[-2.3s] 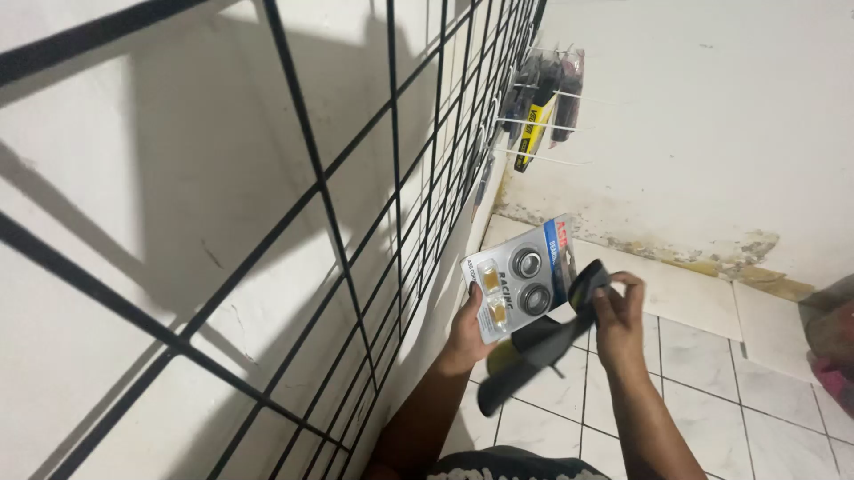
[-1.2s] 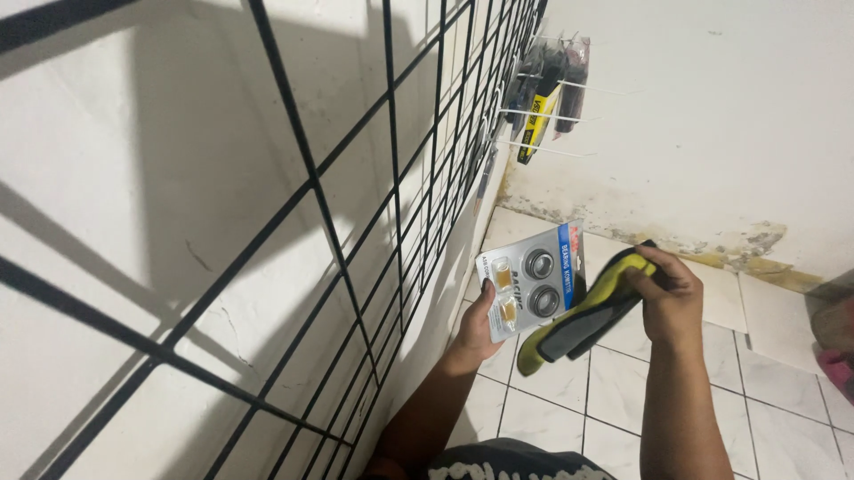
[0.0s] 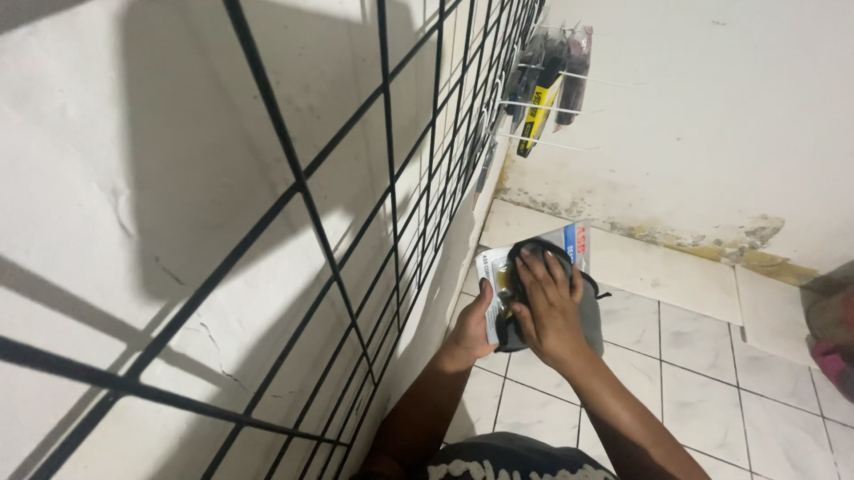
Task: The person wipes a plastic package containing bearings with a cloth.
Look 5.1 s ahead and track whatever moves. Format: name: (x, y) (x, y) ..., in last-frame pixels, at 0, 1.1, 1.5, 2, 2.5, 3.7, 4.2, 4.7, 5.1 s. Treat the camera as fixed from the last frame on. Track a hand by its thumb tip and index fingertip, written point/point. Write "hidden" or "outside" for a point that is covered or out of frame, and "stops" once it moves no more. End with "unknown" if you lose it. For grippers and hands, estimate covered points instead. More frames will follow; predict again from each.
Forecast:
gray and yellow cloth: (550, 296) (531, 309) (531, 299) (534, 315) stops
left hand: (481, 275)/(519, 277) (466, 262)/(503, 282) (465, 269)/(505, 264) (466, 274)/(510, 271) (486, 286)/(517, 279) (494, 282)/(517, 270) (505, 283)/(506, 269) (497, 288)/(514, 276) (490, 286)/(507, 274)
right hand: (511, 302)/(513, 262) (492, 312)/(505, 260) (505, 311)/(504, 267) (510, 302)/(502, 263) (520, 277)/(519, 240) (526, 287)/(525, 270) (528, 281)/(531, 262) (536, 276)/(542, 265) (529, 280)/(534, 262)

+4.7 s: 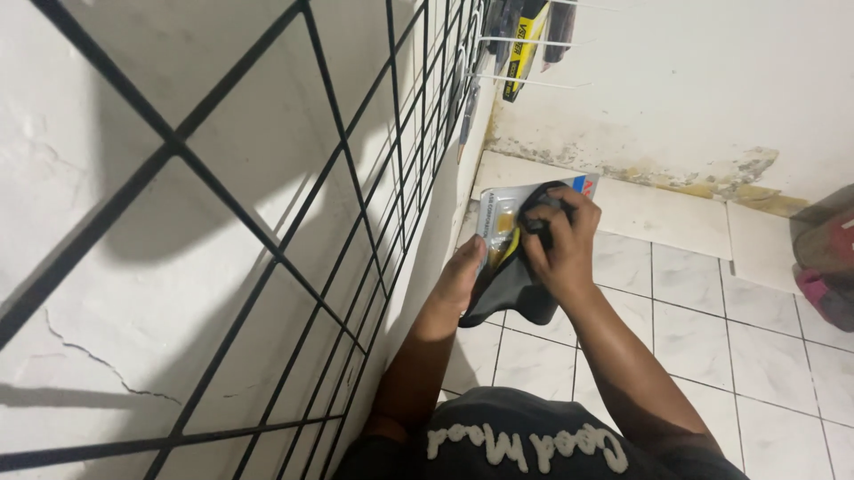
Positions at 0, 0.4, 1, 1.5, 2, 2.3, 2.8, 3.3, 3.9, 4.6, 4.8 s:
ASB bearing blister package: (534, 231) (529, 230) (527, 229) (527, 225) (529, 227) (524, 223) (529, 228) (527, 224) (521, 219) stops
left hand: (484, 242)/(502, 228) (476, 240)/(494, 226) (465, 238)/(492, 233) (464, 239)/(492, 232) (470, 239)/(500, 229) (463, 237)/(493, 228) (474, 243)/(501, 232) (468, 237)/(498, 225) (461, 239)/(487, 224) stops
right hand: (523, 226)/(529, 214) (515, 231)/(520, 212) (509, 249)/(504, 231) (509, 240)/(503, 212) (511, 233)/(508, 200) (504, 251)/(501, 220) (509, 235)/(508, 200) (507, 250)/(505, 216) (506, 258)/(504, 221) (502, 258)/(507, 228) (504, 257)/(513, 231)

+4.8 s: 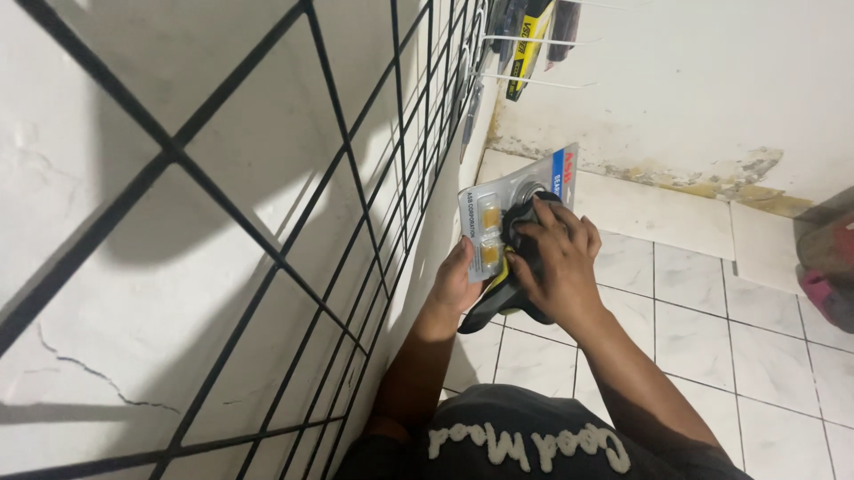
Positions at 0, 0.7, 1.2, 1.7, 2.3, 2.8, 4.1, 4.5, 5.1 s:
ASB bearing blister package: (522, 216) (525, 217) (522, 216) (516, 207) (519, 209) (525, 200) (510, 187) (519, 200) (538, 211)
left hand: (463, 237)/(490, 223) (462, 235)/(489, 220) (464, 235)/(488, 223) (451, 224)/(479, 208) (465, 238)/(477, 227) (471, 237)/(483, 224) (446, 217)/(473, 200) (452, 236)/(479, 213) (466, 226)/(489, 216)
right hand: (507, 254)/(517, 228) (509, 248)/(514, 231) (512, 251)/(522, 229) (490, 282)/(495, 245) (497, 264)/(494, 230) (498, 247)/(498, 216) (483, 269)/(487, 222) (501, 275)/(497, 233) (508, 258)/(500, 241)

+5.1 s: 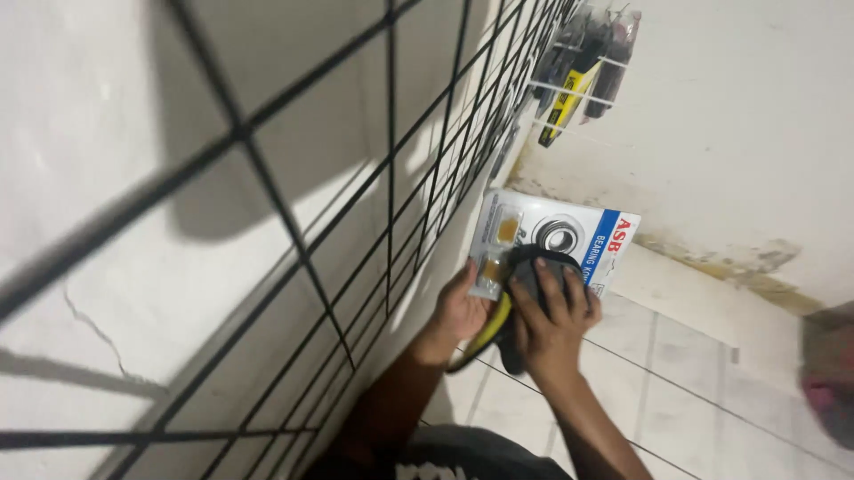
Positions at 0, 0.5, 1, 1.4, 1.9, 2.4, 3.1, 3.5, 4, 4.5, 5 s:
ASB bearing blister package: (550, 253) (553, 261) (549, 256) (540, 258) (551, 249) (549, 248) (538, 240) (533, 237) (536, 242) (547, 247) (557, 265)
gray and yellow cloth: (528, 304) (533, 313) (539, 301) (531, 309) (535, 299) (534, 302) (540, 327) (544, 328) (546, 313) (559, 321) (578, 311)
left hand: (473, 260)/(497, 253) (481, 270)/(505, 260) (473, 269)/(502, 258) (471, 284)/(492, 264) (475, 274)/(501, 260) (477, 273)/(502, 255) (462, 265)/(498, 250) (458, 269)/(490, 243) (462, 273)/(494, 245) (472, 271)/(506, 247) (481, 282)/(513, 259)
right hand: (513, 300)/(507, 281) (516, 309)/(525, 280) (526, 301)/(521, 287) (514, 302)/(510, 278) (521, 307)/(515, 266) (514, 310)/(515, 272) (547, 323)/(546, 306) (561, 317)/(556, 288) (554, 308)/(564, 273) (568, 309)/(575, 274) (593, 289)/(602, 243)

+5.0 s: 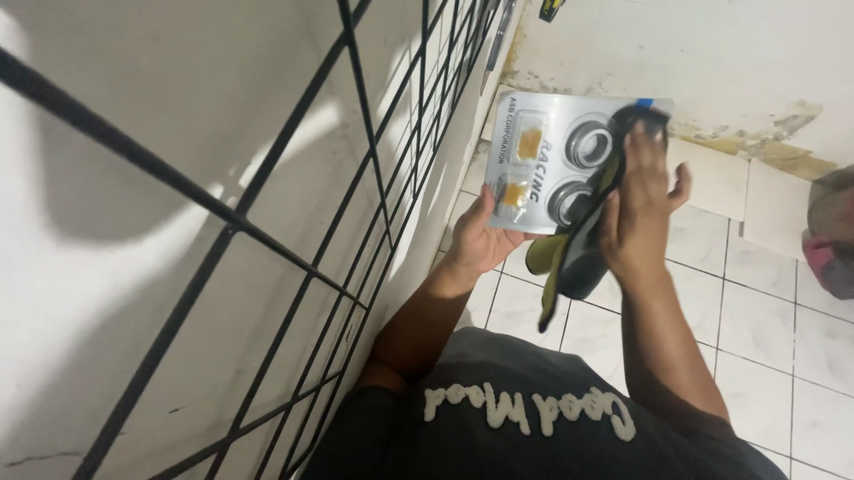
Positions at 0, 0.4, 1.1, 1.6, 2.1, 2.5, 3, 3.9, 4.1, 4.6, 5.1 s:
ASB bearing blister package: (576, 165) (583, 176) (587, 166) (559, 181) (552, 185) (540, 177) (541, 173) (566, 203) (567, 205) (556, 197) (550, 195)
gray and yellow cloth: (595, 217) (607, 202) (579, 251) (568, 259) (567, 259) (566, 252) (619, 309) (571, 248) (590, 217) (566, 237) (562, 230)
left hand: (489, 190)/(525, 162) (493, 195)/(529, 175) (536, 221)/(545, 174) (506, 194)/(532, 167) (494, 186)/(530, 173) (494, 185)/(523, 161) (492, 188)/(521, 163) (503, 202)/(543, 191) (505, 205)/(544, 195) (495, 199)/(528, 192) (485, 180)/(528, 185)
right hand: (614, 192)/(629, 137) (618, 197)/(636, 149) (664, 167)/(648, 184) (608, 210)/(606, 196) (590, 241)/(583, 223) (588, 228)/(581, 212) (658, 266)/(657, 273) (547, 261)/(564, 219) (547, 258)/(558, 231) (553, 233)/(541, 208) (515, 242)/(516, 205)

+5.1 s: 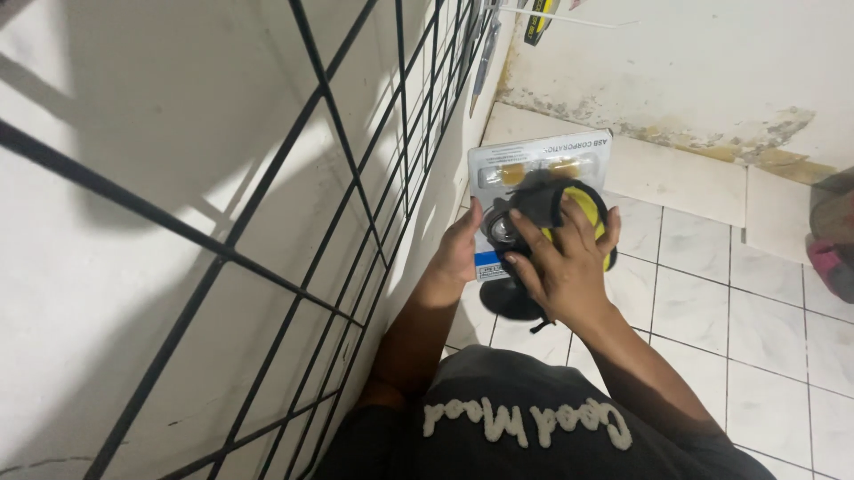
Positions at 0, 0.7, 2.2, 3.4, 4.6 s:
ASB bearing blister package: (539, 207) (535, 206) (558, 223) (554, 222) (546, 210)
gray and yellow cloth: (552, 240) (543, 242) (552, 249) (539, 256) (529, 252)
left hand: (476, 194)/(517, 197) (469, 196)/(521, 199) (489, 209)/(530, 209) (491, 211)/(524, 208) (475, 206)/(510, 198)
right hand: (507, 253)/(507, 217) (520, 261)/(505, 237) (506, 284)/(503, 236) (512, 257)/(511, 228) (524, 253)/(515, 238)

